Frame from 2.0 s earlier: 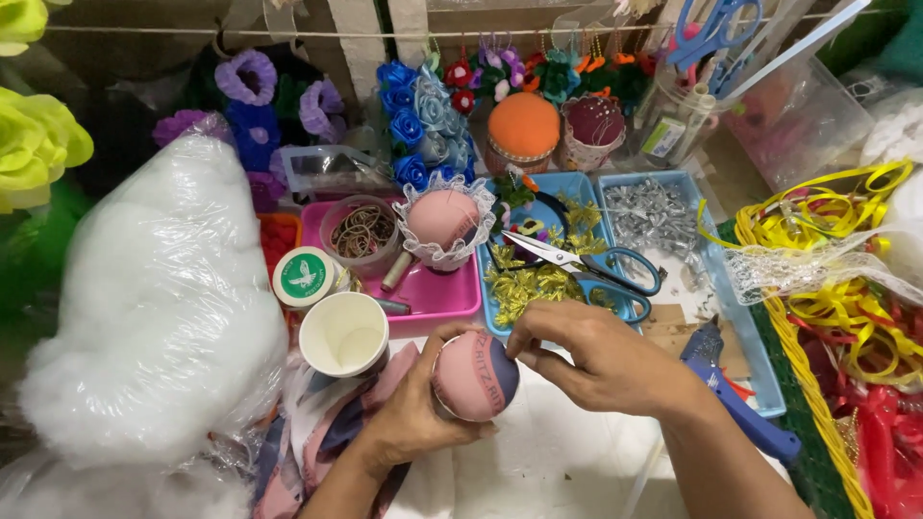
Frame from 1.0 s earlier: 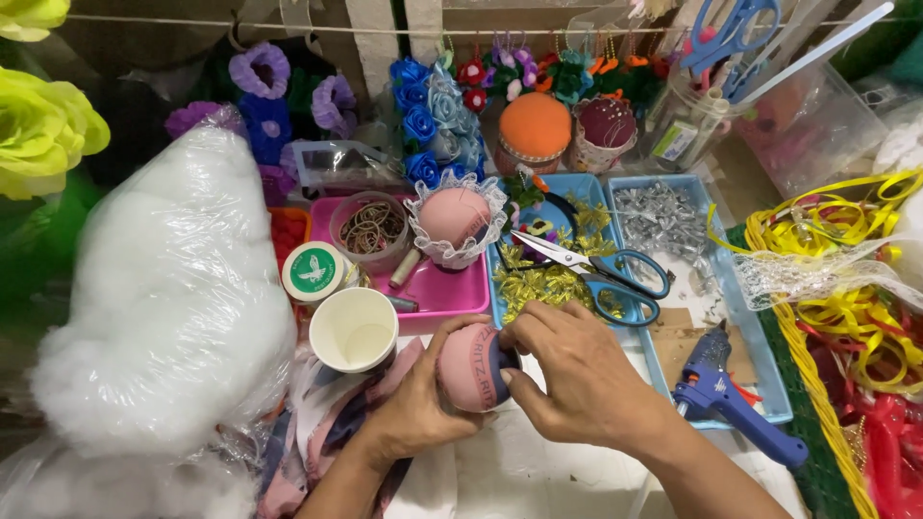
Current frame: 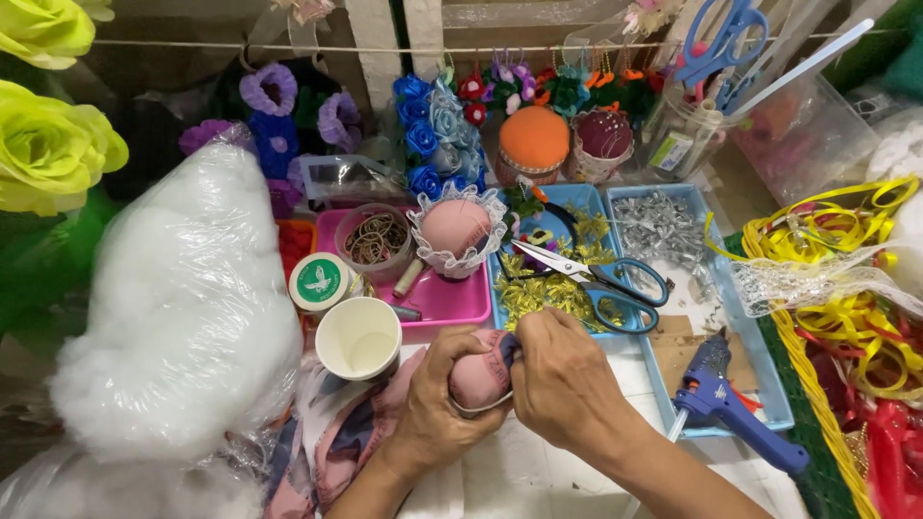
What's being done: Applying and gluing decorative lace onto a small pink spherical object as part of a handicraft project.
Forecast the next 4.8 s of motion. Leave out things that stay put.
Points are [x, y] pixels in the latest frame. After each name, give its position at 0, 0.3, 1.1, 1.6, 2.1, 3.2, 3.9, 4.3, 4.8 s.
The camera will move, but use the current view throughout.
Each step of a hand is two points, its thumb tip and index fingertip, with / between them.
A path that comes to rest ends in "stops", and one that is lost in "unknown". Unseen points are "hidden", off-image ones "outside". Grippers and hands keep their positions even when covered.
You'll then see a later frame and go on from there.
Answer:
pink and navy fabric ball in a paper cup: [482, 372] [487, 375] [501, 389] [506, 401] [500, 391] [477, 384] [477, 389] [481, 398] [466, 375]
left hand: [510, 402]/[486, 348] [514, 401]/[488, 350] [524, 418]/[488, 352] [537, 420]/[484, 364] [531, 429]/[483, 346] [504, 380]/[448, 340] [509, 395]/[457, 346] [516, 405]/[459, 342] [513, 407]/[443, 333]
right hand: [529, 352]/[530, 359] [527, 358]/[533, 365] [539, 369]/[551, 379] [540, 378]/[541, 386] [549, 360]/[530, 353] [520, 391]/[487, 349] [514, 399]/[471, 353] [506, 405]/[467, 366] [519, 357]/[481, 336]

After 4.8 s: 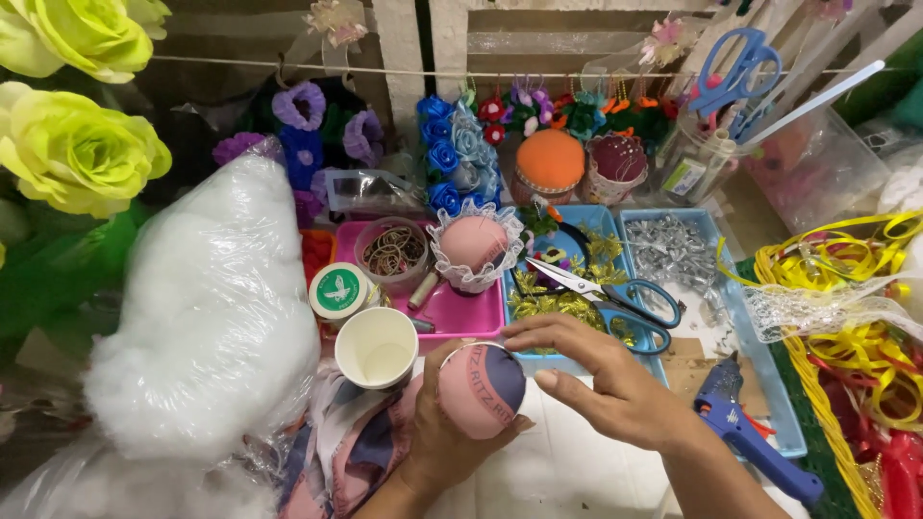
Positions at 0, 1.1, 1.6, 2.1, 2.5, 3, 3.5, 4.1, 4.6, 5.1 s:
pink and navy fabric ball in a paper cup: [482, 388] [512, 396] [509, 391] [504, 387] [504, 388] [496, 382] [508, 401] [502, 394] [504, 403] [488, 384]
left hand: [528, 421]/[460, 345] [542, 444]/[506, 351] [535, 432]/[499, 352] [533, 429]/[497, 349] [529, 424]/[495, 352] [533, 415]/[473, 345] [529, 404]/[488, 357] [529, 402]/[477, 349] [523, 409]/[480, 353] [530, 401]/[464, 341]
right hand: [540, 372]/[501, 349] [548, 380]/[554, 381] [558, 359]/[570, 375] [544, 372]/[552, 376] [547, 364]/[563, 376] [544, 366]/[519, 338] [549, 383]/[512, 361] [541, 389]/[500, 355] [543, 386]/[489, 368] [566, 353]/[506, 347]

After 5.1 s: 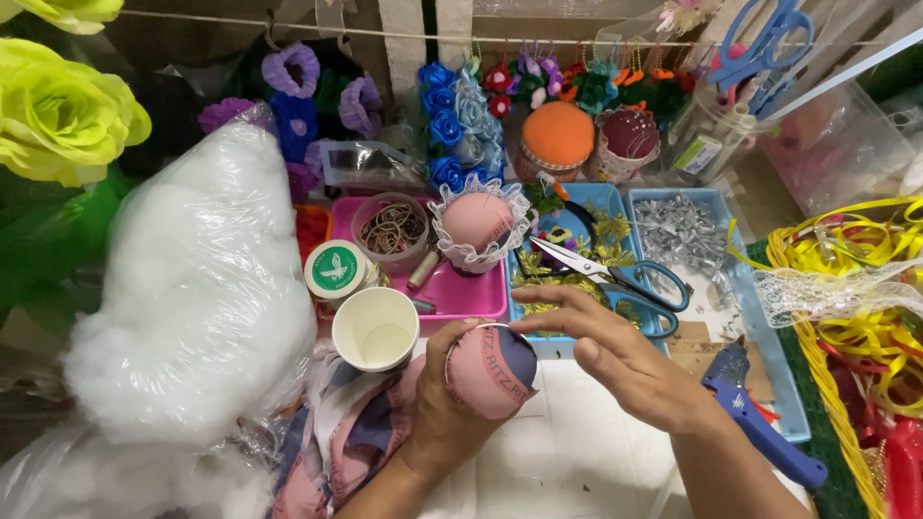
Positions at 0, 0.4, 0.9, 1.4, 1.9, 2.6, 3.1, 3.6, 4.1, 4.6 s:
pink and navy fabric ball in a paper cup: [490, 371] [495, 377] [478, 358] [521, 386] [533, 397] [535, 403] [524, 412] [524, 409] [529, 425] [522, 426]
left hand: [533, 388]/[466, 326] [516, 381]/[474, 332] [523, 379]/[452, 319] [553, 436]/[509, 339] [556, 449]/[528, 341] [566, 436]/[531, 364] [526, 461]/[520, 339] [486, 444]/[532, 368] [484, 408]/[496, 363] [492, 436]/[483, 429]
right hand: [578, 341]/[512, 333] [543, 366]/[498, 355] [561, 355]/[507, 337] [590, 330]/[551, 323] [550, 387]/[523, 345] [520, 430]/[510, 357] [565, 451]/[564, 374] [571, 456]/[568, 394] [529, 470]/[523, 378] [518, 476]/[525, 387]

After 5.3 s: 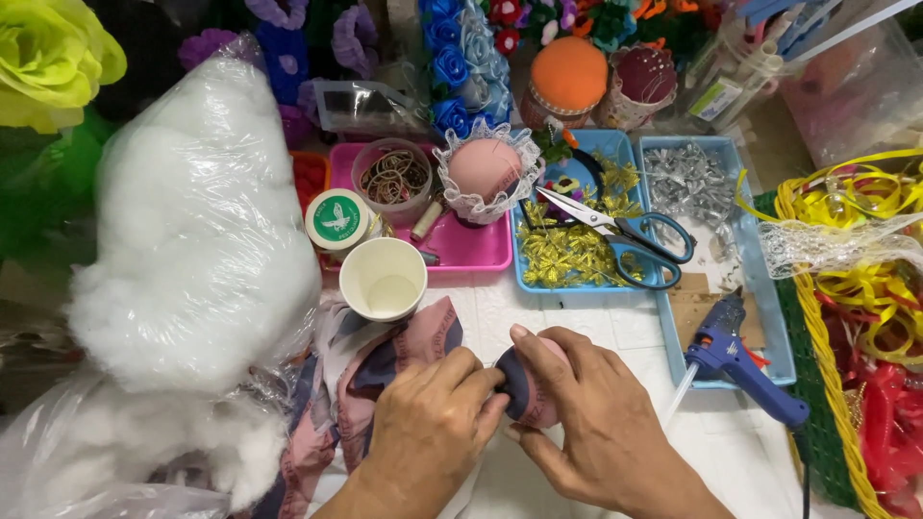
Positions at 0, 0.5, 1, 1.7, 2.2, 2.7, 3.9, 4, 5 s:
pink and navy fabric ball in a paper cup: [531, 382] [530, 385] [526, 388] [534, 394] [531, 393] [525, 394] [548, 389] stops
left hand: [502, 394]/[497, 378] [507, 402]/[493, 391] [488, 407]/[484, 393] [498, 406]/[500, 398] [512, 404]/[505, 391] [506, 411]/[492, 400] [507, 392]/[516, 380] stops
right hand: [517, 432]/[519, 331] [519, 422]/[521, 346] [519, 436]/[516, 354] [513, 446]/[530, 338] [518, 430]/[519, 345] [521, 432]/[520, 338] [523, 437]/[553, 334] [525, 447]/[550, 339] [538, 433]/[555, 328]

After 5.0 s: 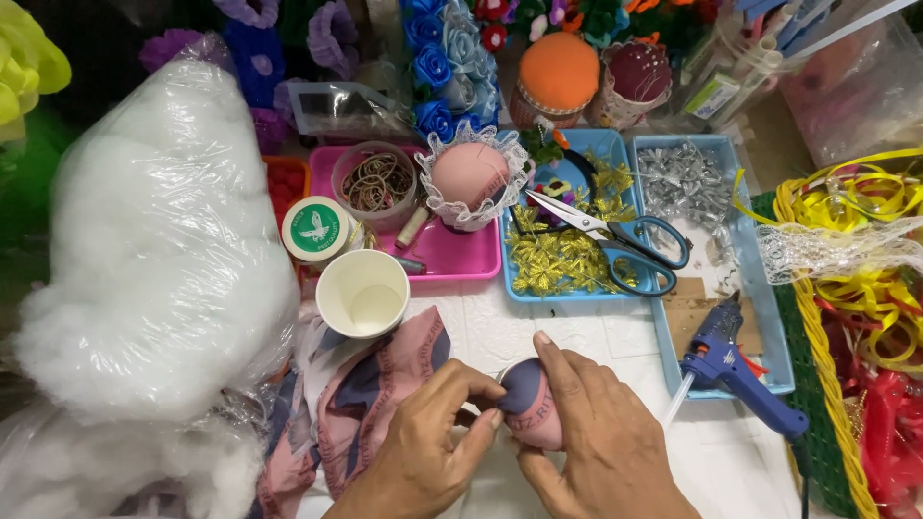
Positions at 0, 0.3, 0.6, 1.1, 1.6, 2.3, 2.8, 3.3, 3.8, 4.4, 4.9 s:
pink and navy fabric ball in a paper cup: [532, 402] [537, 406] [550, 410] [552, 406] [550, 412] [542, 416] [531, 401] [523, 400] [534, 389] [537, 392] [511, 386]
left hand: [495, 410]/[501, 397] [497, 393]/[509, 388] [500, 399]/[516, 374] [506, 388]/[514, 372] [501, 400]/[518, 378] [564, 436]/[549, 363] [558, 424]/[536, 345] [559, 429]/[525, 340] [553, 427]/[528, 342] [550, 431]/[534, 341] [530, 402]/[523, 338]
right hand: [527, 449]/[543, 340] [516, 456]/[546, 348] [534, 461]/[550, 362] [526, 451]/[530, 375] [522, 460]/[529, 374] [524, 433]/[532, 380] [498, 428]/[524, 383] [511, 430]/[487, 356] [582, 382]/[542, 299] [559, 424]/[526, 345] [478, 403]/[486, 377]

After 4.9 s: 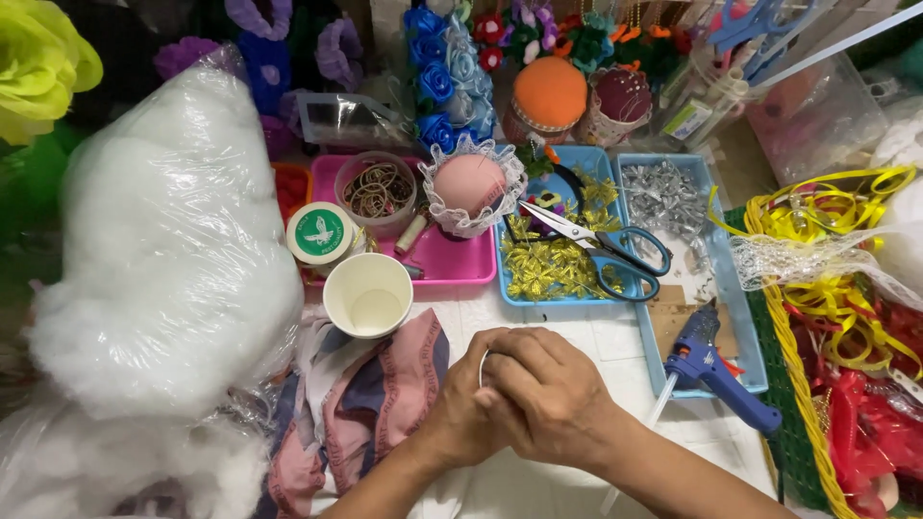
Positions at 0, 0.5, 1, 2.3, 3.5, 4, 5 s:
pink and navy fabric ball in a paper cup: [509, 381] [514, 381] [524, 391] [502, 362] [495, 308] [468, 252] [501, 276]
left hand: [526, 398]/[518, 337] [539, 414]/[517, 333] [551, 414]/[519, 340] [535, 392]/[488, 318] [531, 353]/[480, 275] [513, 282]/[432, 228] [523, 297]/[474, 251]
right hand: [481, 392]/[487, 370] [532, 356]/[501, 341] [578, 375]/[519, 346] [553, 438]/[584, 336] [614, 382]/[613, 316] [529, 186]/[516, 134] [541, 259]/[514, 220]

